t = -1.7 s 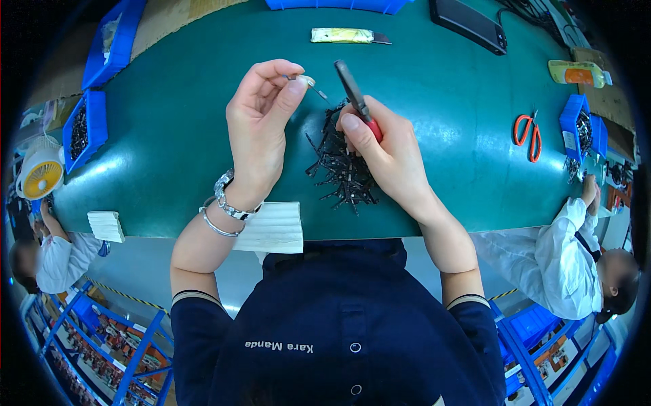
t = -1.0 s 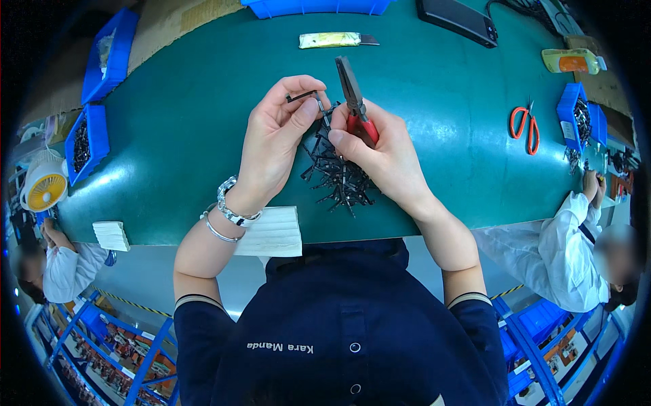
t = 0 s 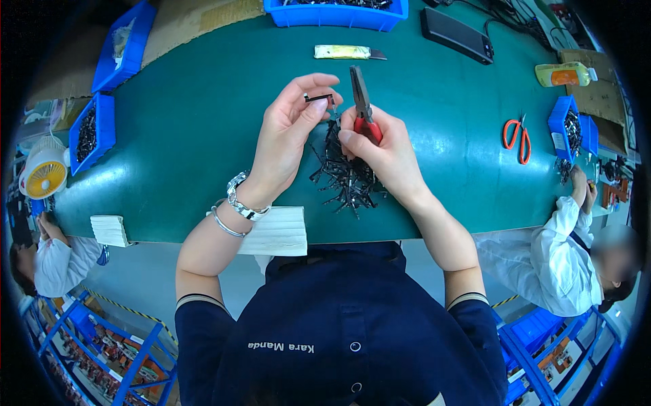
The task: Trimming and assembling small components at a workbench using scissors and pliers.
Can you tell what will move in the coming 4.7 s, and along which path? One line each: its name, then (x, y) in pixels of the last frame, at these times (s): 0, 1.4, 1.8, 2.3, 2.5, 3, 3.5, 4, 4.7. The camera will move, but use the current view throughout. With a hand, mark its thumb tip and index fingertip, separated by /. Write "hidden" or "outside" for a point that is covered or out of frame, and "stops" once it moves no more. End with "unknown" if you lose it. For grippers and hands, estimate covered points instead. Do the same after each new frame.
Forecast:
red-handled pliers: (363, 114) (363, 109) (371, 109) (374, 114) (377, 111) (348, 128) (344, 131) (348, 124) (344, 125)
small black bent component: hidden (332, 97) (329, 100) (338, 116) (334, 112) (316, 99) (316, 93) (319, 91) (325, 92)
left hand: (323, 96)/(332, 81) (326, 96)/(330, 94) (322, 102)/(327, 99) (330, 114)/(327, 107) (326, 114)/(326, 106) (310, 96)/(309, 90) (314, 95)/(313, 87) (314, 95)/(309, 98) (323, 96)/(318, 89)
right hand: (341, 132)/(346, 132) (365, 109)/(354, 130) (350, 126)/(354, 127) (354, 129)/(361, 129) (357, 125)/(364, 125) (351, 123)/(331, 146) (348, 129)/(336, 159) (340, 132)/(350, 139) (345, 125)/(340, 157)

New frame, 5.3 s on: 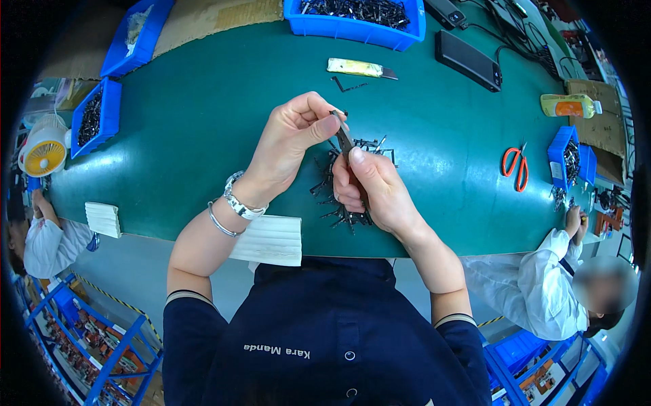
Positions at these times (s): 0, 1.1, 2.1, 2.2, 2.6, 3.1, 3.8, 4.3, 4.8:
red-handled pliers: (348, 148) (375, 142) (357, 138) (358, 137) (355, 138) (357, 139) (373, 136) (370, 133) (387, 102)
small black bent component: (336, 114) (347, 126) (334, 112) (336, 113) (329, 110) (328, 111) (344, 117) (342, 117) (361, 97)
left hand: (333, 120)/(334, 118) (348, 132)/(352, 122) (336, 112)/(334, 102) (336, 113)/(332, 104) (329, 110)/(326, 99) (325, 111)/(323, 101) (341, 122)/(350, 111) (340, 121)/(346, 111) (319, 99)/(326, 78)
right hand: (355, 143)/(347, 185) (357, 151)/(350, 163) (356, 142)/(356, 162) (355, 142)/(358, 160) (358, 137)/(347, 165) (351, 142)/(359, 159) (350, 154)/(355, 152) (348, 151)/(351, 155) (362, 113)/(365, 118)

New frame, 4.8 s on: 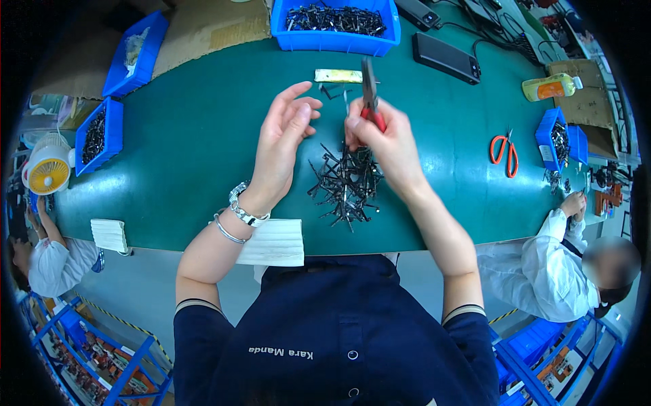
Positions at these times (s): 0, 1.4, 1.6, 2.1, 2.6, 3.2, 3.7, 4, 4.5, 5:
red-handled pliers: (370, 104) (330, 142) (333, 142) (330, 143) (331, 150) (354, 134) (340, 138) stops
small black bent component: (331, 96) (308, 108) (307, 107) (314, 111) (316, 111) (331, 129) (311, 109) (311, 110) (315, 115) (308, 114)
left hand: (308, 106)/(313, 88) (307, 110)/(306, 105) (308, 110)/(306, 105) (311, 113)/(308, 108) (311, 117)/(315, 115) (325, 123)/(329, 121) (316, 114)/(317, 101) (316, 113)/(316, 102) (316, 117)/(314, 106) (311, 115)/(310, 104)
right hand: (348, 115)/(352, 120) (337, 142)/(328, 174) (339, 141)/(329, 174) (334, 143)/(332, 178) (337, 142)/(333, 185) (336, 145)/(333, 155) (340, 140)/(334, 162) (340, 140)/(336, 163) (336, 140)/(346, 161) (339, 137)/(336, 168)

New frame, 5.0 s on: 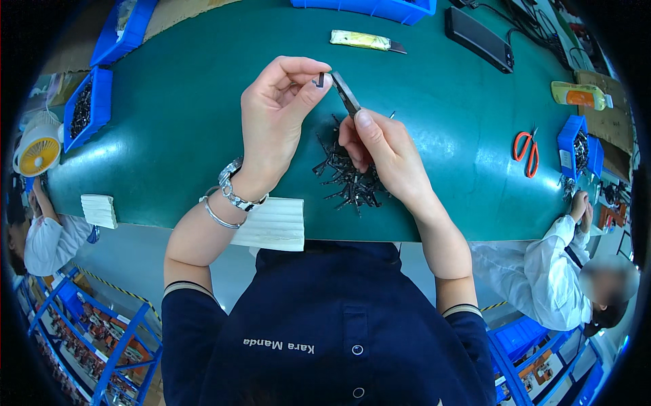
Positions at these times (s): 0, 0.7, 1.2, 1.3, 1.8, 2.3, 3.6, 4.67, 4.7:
red-handled pliers: (354, 110) (378, 105) (379, 106) (380, 105) (381, 103) (386, 101) (383, 98) (356, 110) (356, 111)
small black bent component: (321, 79) (335, 80) (343, 86) (346, 84) (350, 84) (353, 80) (348, 81) (317, 65) (317, 65)
left hand: (327, 81)/(325, 68) (332, 83)/(332, 71) (340, 90)/(349, 78) (344, 91)/(353, 78) (352, 100)/(351, 72) (351, 95)/(357, 75) (351, 99)/(353, 77) (326, 75)/(319, 54) (326, 75)/(319, 55)
right hand: (358, 110)/(349, 145) (351, 117)/(351, 125) (352, 126)/(359, 128) (353, 126)/(359, 128) (353, 124)/(358, 128) (357, 119)/(359, 123) (360, 118)/(356, 120) (358, 115)/(352, 141) (358, 115)/(353, 141)

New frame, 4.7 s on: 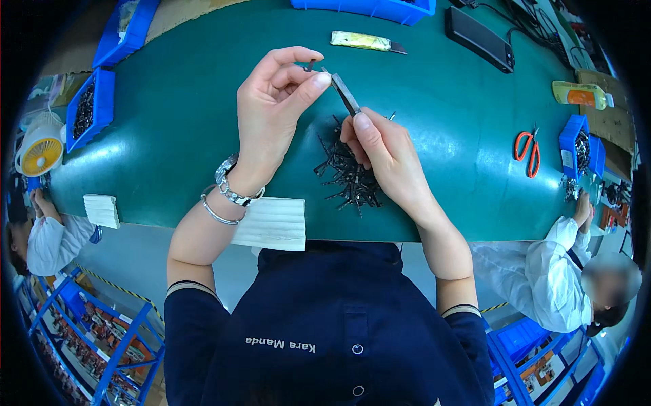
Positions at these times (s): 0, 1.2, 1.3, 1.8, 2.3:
red-handled pliers: (355, 112) (375, 105) (381, 103) (385, 104) (387, 105)
small black bent component: (316, 67) (331, 72) (338, 76) (351, 85) (352, 84)
left hand: (325, 77)/(318, 57) (337, 88)/(332, 64) (343, 94)/(341, 70) (355, 102)/(356, 79) (348, 95)/(356, 80)
right hand: (357, 116)/(352, 142) (350, 117)/(351, 125) (352, 119)/(353, 123) (356, 123)/(360, 127) (356, 124)/(360, 126)

